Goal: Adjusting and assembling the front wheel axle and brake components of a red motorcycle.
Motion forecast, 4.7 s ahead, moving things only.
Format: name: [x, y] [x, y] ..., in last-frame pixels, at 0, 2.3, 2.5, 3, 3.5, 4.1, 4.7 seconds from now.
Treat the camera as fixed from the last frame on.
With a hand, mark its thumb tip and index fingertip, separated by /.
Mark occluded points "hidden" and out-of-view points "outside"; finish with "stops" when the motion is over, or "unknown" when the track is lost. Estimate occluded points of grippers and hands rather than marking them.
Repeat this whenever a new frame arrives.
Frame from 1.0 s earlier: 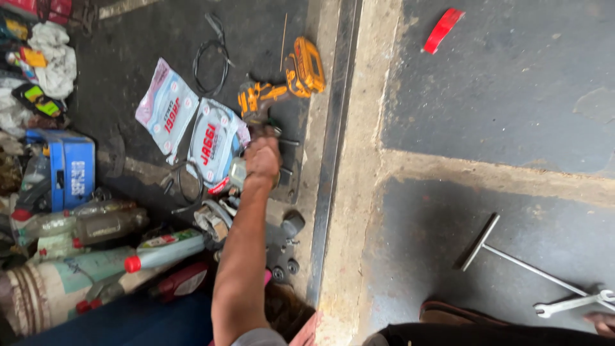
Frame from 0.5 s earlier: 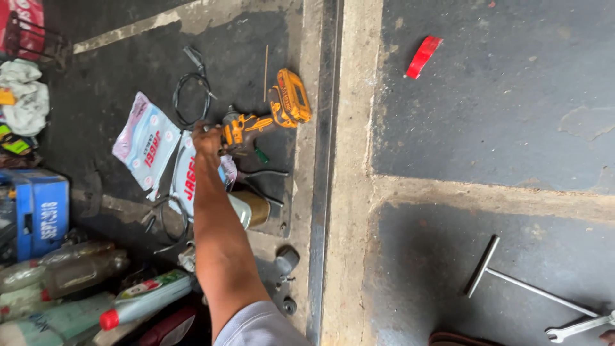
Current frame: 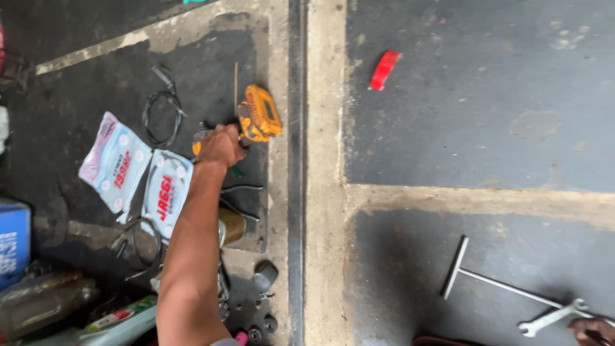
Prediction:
left hand: [246, 152]/[238, 133] outside outside outside outside outside outside
right hand: [567, 325]/[565, 319] outside outside outside outside outside outside

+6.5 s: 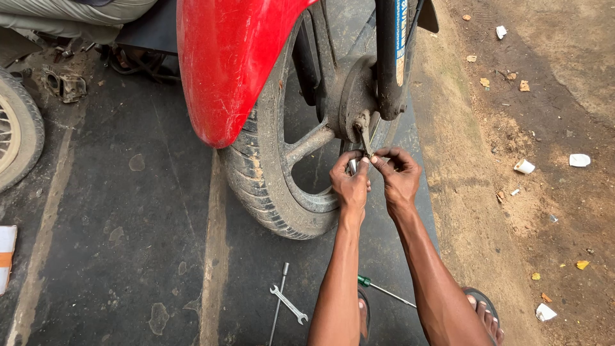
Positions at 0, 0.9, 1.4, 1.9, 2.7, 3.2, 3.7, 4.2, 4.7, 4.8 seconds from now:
chrome deep socket: [353, 167] [359, 169] [359, 169] [356, 170] [374, 197] [340, 249] [313, 288] [313, 316] stops
brake cable with threaded rod end: hidden hidden [371, 126] [372, 128] hidden hidden hidden hidden [381, 158] [372, 152]
left hand: [367, 158]/[367, 156] [368, 167]/[359, 155] [370, 155]/[362, 155] [371, 159]/[362, 157] [367, 156]/[359, 159] [370, 157]/[361, 161] [367, 155]/[359, 154] [371, 147]/[365, 148] [367, 147]/[360, 145] [368, 144]/[361, 142]
right hand: [372, 160]/[379, 152] [374, 156]/[376, 148] [375, 134]/[368, 136] [371, 137]/[370, 140] [373, 208]/[378, 214] [372, 203]/[360, 201] [335, 291]/[334, 280] [341, 262]/[325, 255] [383, 167]/[380, 172] [379, 170]/[375, 175]

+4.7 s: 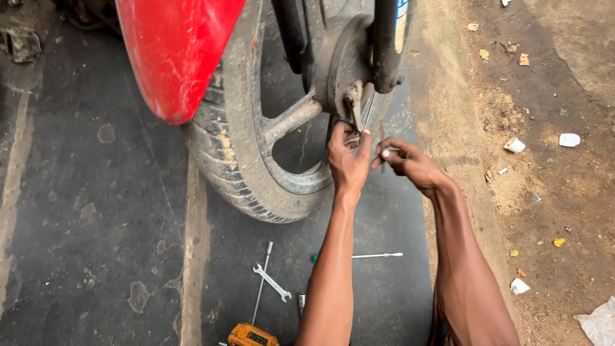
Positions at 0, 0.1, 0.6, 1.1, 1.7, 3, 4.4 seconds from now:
brake cable with threaded rod end: [381, 144] [371, 138] [372, 152] [374, 155] [375, 151] [367, 117] [362, 137]
left hand: [367, 132]/[359, 130] [368, 130]/[360, 127] [367, 133]/[362, 131] [368, 133]/[364, 132] [368, 135]/[364, 134] [363, 143]/[358, 141] [357, 152]/[358, 153]
right hand: [382, 154]/[378, 160] [377, 157]/[372, 163] [373, 163]/[369, 170] [373, 165]/[369, 171] [375, 163]/[369, 168] [365, 128]/[363, 129] [362, 124]/[361, 125]

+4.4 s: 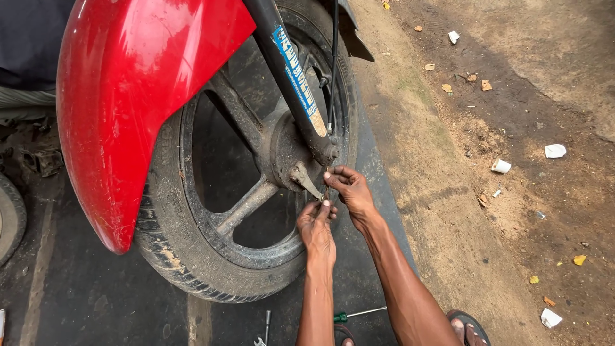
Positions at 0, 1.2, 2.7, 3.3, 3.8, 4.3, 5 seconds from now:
brake cable with threaded rod end: [328, 187] [333, 181] [336, 177] [339, 175] [338, 175] [333, 175] [340, 175]
left hand: [327, 201]/[329, 202] [339, 202]/[333, 200] [343, 189]/[338, 192] [344, 196]/[349, 192] [338, 194]/[342, 191] [337, 192]/[329, 189] [351, 189]/[349, 190]
right hand: [324, 176]/[325, 176] [328, 149]/[335, 151] [334, 147]/[334, 147] [336, 147]/[334, 145] [338, 147]/[336, 145] [346, 149]/[337, 138] [337, 143]/[335, 142]

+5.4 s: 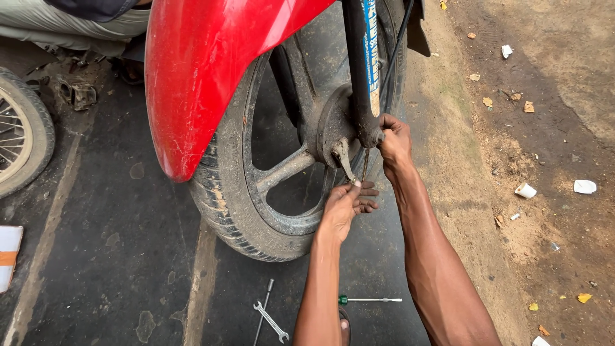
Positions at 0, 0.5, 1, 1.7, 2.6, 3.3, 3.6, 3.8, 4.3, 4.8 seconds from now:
left hand: [359, 182]/[371, 185] [366, 182]/[356, 178] [378, 185]/[376, 183] [370, 185]/[376, 185] [360, 184]/[374, 187] [368, 179]/[358, 175] [356, 183]/[365, 183] [365, 180]/[368, 180] [358, 177]/[362, 179] [351, 187]/[360, 181]

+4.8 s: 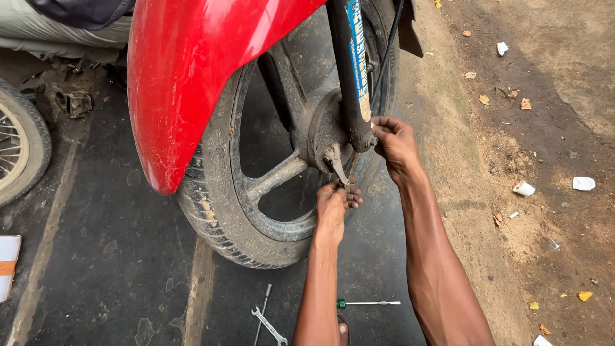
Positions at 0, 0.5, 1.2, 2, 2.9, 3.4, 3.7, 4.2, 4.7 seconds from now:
left hand: [345, 187]/[355, 180] [351, 185]/[359, 185] [360, 179]/[357, 182] [356, 177]/[359, 177] [349, 186]/[353, 185] [351, 184]/[357, 186] [357, 185]/[360, 186] [360, 182]/[357, 182] [355, 179]/[355, 178]
right hand: [371, 126]/[369, 123] [363, 128]/[363, 128] [366, 130]/[362, 129] [372, 126]/[367, 125] [368, 126]/[366, 126] [371, 125]/[368, 125] [370, 129]/[366, 127] [366, 130]/[363, 129] [371, 144]/[369, 139]

